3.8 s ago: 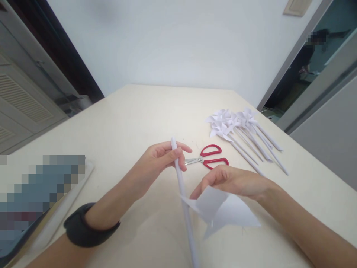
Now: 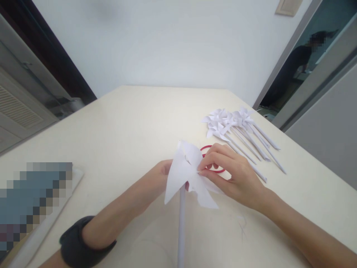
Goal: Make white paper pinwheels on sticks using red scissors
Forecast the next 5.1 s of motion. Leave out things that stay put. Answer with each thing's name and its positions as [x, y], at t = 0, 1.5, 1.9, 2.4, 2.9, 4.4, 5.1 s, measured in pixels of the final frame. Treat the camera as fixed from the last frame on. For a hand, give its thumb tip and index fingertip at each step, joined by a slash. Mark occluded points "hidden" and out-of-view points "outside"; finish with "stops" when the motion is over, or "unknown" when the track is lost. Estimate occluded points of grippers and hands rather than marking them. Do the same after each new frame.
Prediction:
white paper pinwheel head: [189, 174] [185, 173] [186, 170] [185, 167] [173, 155] [183, 162] [183, 164]
rolled white paper stick: [182, 222] [188, 229] stops
thin white pin: hidden hidden [193, 171] [206, 167] [220, 163] [203, 170] hidden
left hand: [191, 173]/[191, 180] [198, 171]/[198, 167] [190, 170]/[192, 162] [186, 165]/[187, 160] [173, 151]/[178, 143] [187, 167]/[189, 152] [191, 166]/[196, 161]
right hand: [204, 171]/[203, 173] [200, 173]/[197, 176] [205, 174]/[203, 177] [210, 175]/[207, 182] [223, 162]/[225, 164] [212, 171]/[212, 173] [209, 182]/[204, 190]

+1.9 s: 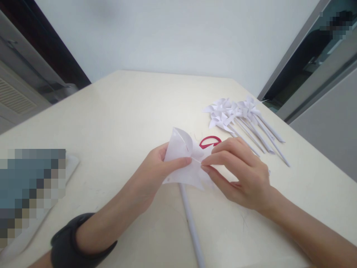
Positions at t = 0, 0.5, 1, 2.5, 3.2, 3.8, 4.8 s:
white paper pinwheel head: [187, 160] [187, 157] [175, 143] [185, 152] [186, 154] stops
thin white pin: [196, 161] [210, 157] [227, 153] [208, 161] hidden hidden hidden
left hand: [192, 160]/[195, 152] [189, 155]/[189, 149] [174, 140]/[180, 130] [189, 157]/[191, 142] [194, 156]/[199, 151] [192, 152]/[198, 149] [189, 155]/[192, 146]
right hand: [209, 164]/[207, 168] [215, 166]/[212, 172] [230, 152]/[233, 154] [218, 161]/[219, 164] [214, 173]/[208, 181] [206, 176]/[206, 181] [207, 174]/[206, 177]

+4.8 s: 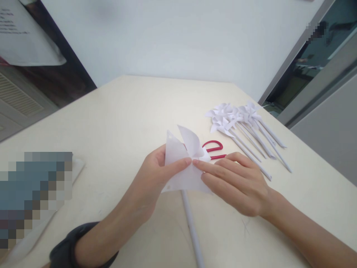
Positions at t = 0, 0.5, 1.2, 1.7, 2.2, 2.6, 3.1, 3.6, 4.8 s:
white paper pinwheel head: [187, 159] [184, 158] [192, 160] [191, 159] [194, 161] [198, 164] [197, 164] [202, 159] [203, 163]
left hand: [192, 159]/[194, 151] [187, 157]/[187, 155] [195, 162]/[193, 160] [198, 160]/[196, 157] [200, 164]/[199, 163] [203, 165]/[202, 157] [200, 165]/[199, 159] [187, 151]/[182, 152] [203, 161]/[202, 155]
right hand: [209, 180]/[208, 182] [212, 197]/[202, 208] [193, 189]/[191, 190] [202, 167]/[208, 172] [200, 168]/[213, 163] [202, 171]/[208, 160] [204, 166]/[206, 170] [210, 156]/[214, 163] [204, 164]/[202, 164]

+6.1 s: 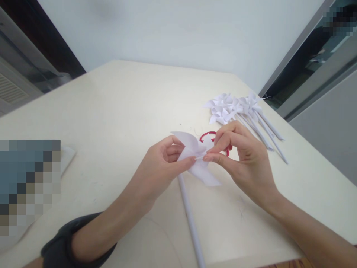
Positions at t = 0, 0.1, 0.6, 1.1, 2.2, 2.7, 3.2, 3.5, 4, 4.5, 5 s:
white paper pinwheel head: [196, 156] [196, 157] [197, 156] [196, 154] [197, 157] [196, 158] [195, 155] [199, 157] [201, 159] [218, 135] [216, 140]
rolled white paper stick: [188, 211] [188, 211] [188, 211] [188, 211] [188, 211] [188, 211] [188, 211] [188, 211] [188, 211] [177, 215] [182, 204]
left hand: [199, 153]/[196, 149] [199, 153]/[196, 148] [199, 154]/[194, 150] [197, 157]/[193, 150] [198, 153]/[194, 152] [200, 157]/[196, 154] [197, 154]/[195, 147] [199, 158]/[198, 149] [201, 157]/[198, 144] [184, 161]/[172, 171] [202, 169]/[191, 169]
right hand: [206, 154]/[217, 159] [206, 153]/[217, 158] [206, 156]/[214, 160] [206, 155]/[214, 163] [204, 159]/[208, 167] [198, 159]/[204, 165] [202, 156]/[202, 157] [197, 164]/[200, 144] [203, 163]/[201, 162] [222, 139]/[220, 144] [220, 143]/[218, 149]

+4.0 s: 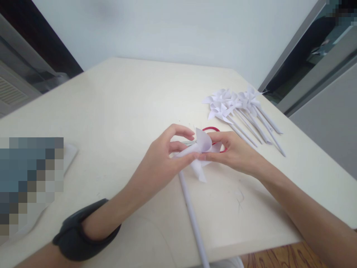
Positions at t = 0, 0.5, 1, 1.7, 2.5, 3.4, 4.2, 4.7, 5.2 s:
white paper pinwheel head: [199, 152] [214, 129] [213, 133] [210, 137] [212, 139] [214, 141] [220, 153] [217, 150] [207, 133]
rolled white paper stick: [191, 210] [177, 205] [180, 193] [192, 198] [191, 196] [194, 192] [192, 190] [189, 197] [194, 197]
thin white pin: hidden hidden hidden [201, 140] [201, 143] [202, 143] [207, 145] [198, 142] hidden
left hand: [199, 150]/[195, 138] [183, 156]/[171, 165] [200, 162]/[189, 162] [210, 169]/[205, 167] [208, 161]/[205, 172] [212, 158]/[210, 170] [218, 166]/[195, 180] [209, 156]/[198, 182] [207, 158]/[210, 173]
right hand: [200, 156]/[199, 155] [219, 132]/[217, 137] [216, 136]/[214, 142] [213, 139]/[205, 141] [213, 141]/[204, 137] [213, 143]/[209, 140] [212, 150]/[214, 149] [210, 152]/[205, 141] [211, 137]/[208, 138]

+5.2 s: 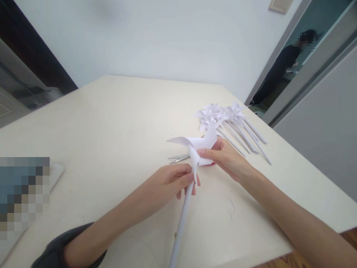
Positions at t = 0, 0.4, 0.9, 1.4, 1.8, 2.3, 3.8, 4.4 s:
white paper pinwheel head: [196, 147] [195, 146] [191, 149] [192, 149] [190, 152] [189, 155] [185, 158] [183, 159]
rolled white paper stick: [184, 213] [196, 212] [197, 212] [195, 213] [198, 212] [196, 212] [188, 217] [187, 217]
left hand: [197, 172]/[201, 187] [199, 180]/[199, 189] [197, 182]/[195, 189] [198, 183]/[197, 191] [195, 184]/[199, 183] [188, 156]/[197, 157] [182, 157]/[193, 151] [182, 161]/[189, 150]
right hand: [200, 152]/[198, 152] [201, 149]/[197, 147] [203, 149]/[204, 150] [205, 146]/[206, 148] [199, 150]/[199, 150] [196, 153]/[194, 151] [197, 155]/[199, 156] [195, 158]/[194, 159]

